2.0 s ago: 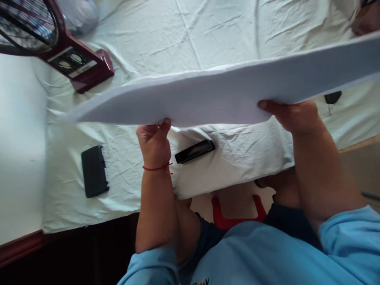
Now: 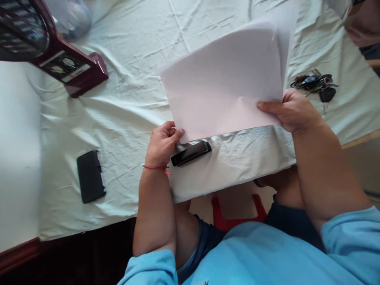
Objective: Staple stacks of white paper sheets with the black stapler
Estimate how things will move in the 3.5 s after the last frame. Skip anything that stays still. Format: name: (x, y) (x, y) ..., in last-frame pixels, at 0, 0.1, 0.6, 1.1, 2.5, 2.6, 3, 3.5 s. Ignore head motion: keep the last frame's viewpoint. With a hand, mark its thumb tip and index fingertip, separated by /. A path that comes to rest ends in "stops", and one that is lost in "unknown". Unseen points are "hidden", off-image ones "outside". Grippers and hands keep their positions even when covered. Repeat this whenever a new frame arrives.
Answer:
stack of white paper sheets: (229, 85) (229, 80) (228, 74) (222, 75) (249, 98) (251, 96) (246, 87) (232, 72)
left hand: (187, 131)/(181, 132) (187, 129)/(179, 130) (181, 121)/(174, 122) (182, 118)/(176, 126) (197, 137)/(189, 150) (198, 137)/(190, 149) (194, 133)/(188, 145) (187, 125)/(178, 135)
right hand: (251, 106)/(258, 102) (253, 104)/(259, 99) (254, 106)/(263, 98) (254, 104)/(263, 99) (269, 111)/(275, 109) (269, 110)/(274, 109) (267, 97)/(274, 97) (259, 91)/(268, 85)

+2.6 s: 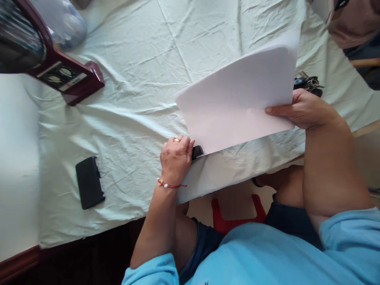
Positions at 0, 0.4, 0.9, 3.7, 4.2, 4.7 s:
stack of white paper sheets: (242, 99) (237, 91) (221, 79) (203, 77) (222, 98) (212, 81)
left hand: (193, 140)/(186, 152) (189, 137)/(184, 149) (181, 130)/(173, 139) (162, 126)/(148, 133) (169, 127)/(160, 128) (162, 118)/(162, 129)
right hand: (260, 112)/(265, 111) (257, 100)/(264, 99) (248, 95)/(257, 89) (242, 110)/(253, 94) (235, 117)/(244, 99) (239, 109)/(247, 96)

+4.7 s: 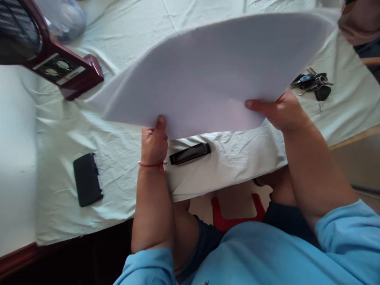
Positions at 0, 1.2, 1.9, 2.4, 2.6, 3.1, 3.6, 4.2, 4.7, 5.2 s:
stack of white paper sheets: (217, 75) (220, 89) (238, 87) (248, 91) (249, 92) (251, 98) (248, 79) (217, 52) (228, 113) (232, 100)
left hand: (163, 113)/(163, 125) (178, 121)/(172, 117) (183, 125)/(179, 120) (179, 128)/(181, 130) (183, 133)/(186, 134) (182, 138)/(190, 136) (188, 135)/(191, 137) (172, 121)/(171, 122) (171, 123)/(171, 122) (175, 120)/(168, 119)
right hand: (244, 106)/(252, 92) (243, 107)/(253, 95) (255, 105)/(263, 98) (268, 105)/(275, 98) (268, 106)/(273, 100) (268, 108)/(275, 103) (264, 99)/(274, 89) (252, 94)/(265, 78) unknown

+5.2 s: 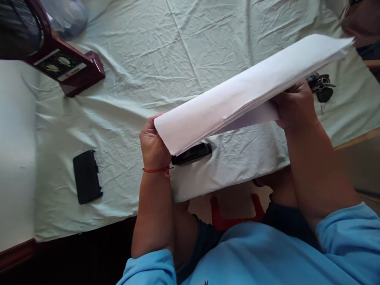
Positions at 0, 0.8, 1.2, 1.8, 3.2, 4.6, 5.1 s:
stack of white paper sheets: (235, 99) (228, 80) (230, 74) (228, 74) (203, 53) (206, 84) (215, 99)
left hand: (177, 119)/(169, 118) (179, 118)/(172, 131) (176, 116)/(170, 133) (172, 117)/(170, 127) (159, 119)/(152, 114) (173, 120)/(167, 116) (172, 127)/(165, 126)
right hand: (254, 89)/(268, 91) (254, 88)/(263, 86) (257, 87)/(266, 83) (254, 85)/(265, 85) (248, 94)/(253, 90) (240, 109)/(244, 103) (240, 114)/(246, 94)

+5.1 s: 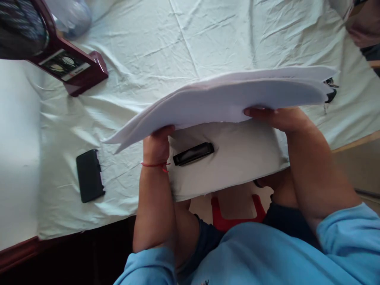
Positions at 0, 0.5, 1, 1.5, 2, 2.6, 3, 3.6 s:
stack of white paper sheets: (217, 99) (218, 68) (235, 78) (238, 79) (244, 87) (250, 94) (249, 91) (231, 56)
left hand: (174, 127)/(167, 126) (171, 111)/(176, 117) (186, 125)/(179, 123) (189, 127)/(182, 125) (194, 129)/(187, 123) (188, 127)/(187, 126) (184, 133)/(190, 126) (167, 112)/(171, 124)
right hand: (242, 114)/(248, 94) (247, 100)/(253, 96) (253, 100)/(263, 97) (257, 100)/(267, 97) unknown

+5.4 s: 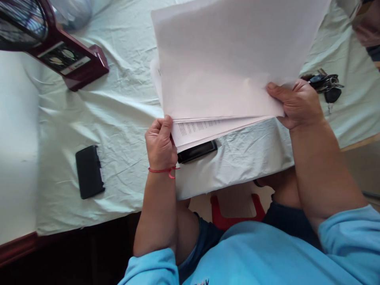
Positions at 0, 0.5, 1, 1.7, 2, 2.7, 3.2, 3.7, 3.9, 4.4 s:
stack of white paper sheets: (232, 63) (222, 56) (214, 67) (223, 92) (217, 62) (210, 56) (218, 78) (216, 62) (217, 67) (241, 72)
right hand: (259, 86)/(268, 84) (261, 89)/(264, 81) (252, 105)/(262, 87) (247, 109)/(256, 92) (252, 98)/(259, 91) (250, 99)/(261, 84) (251, 102)/(266, 84) (252, 97)/(261, 87) (253, 96)/(263, 85) (259, 97)/(271, 86)

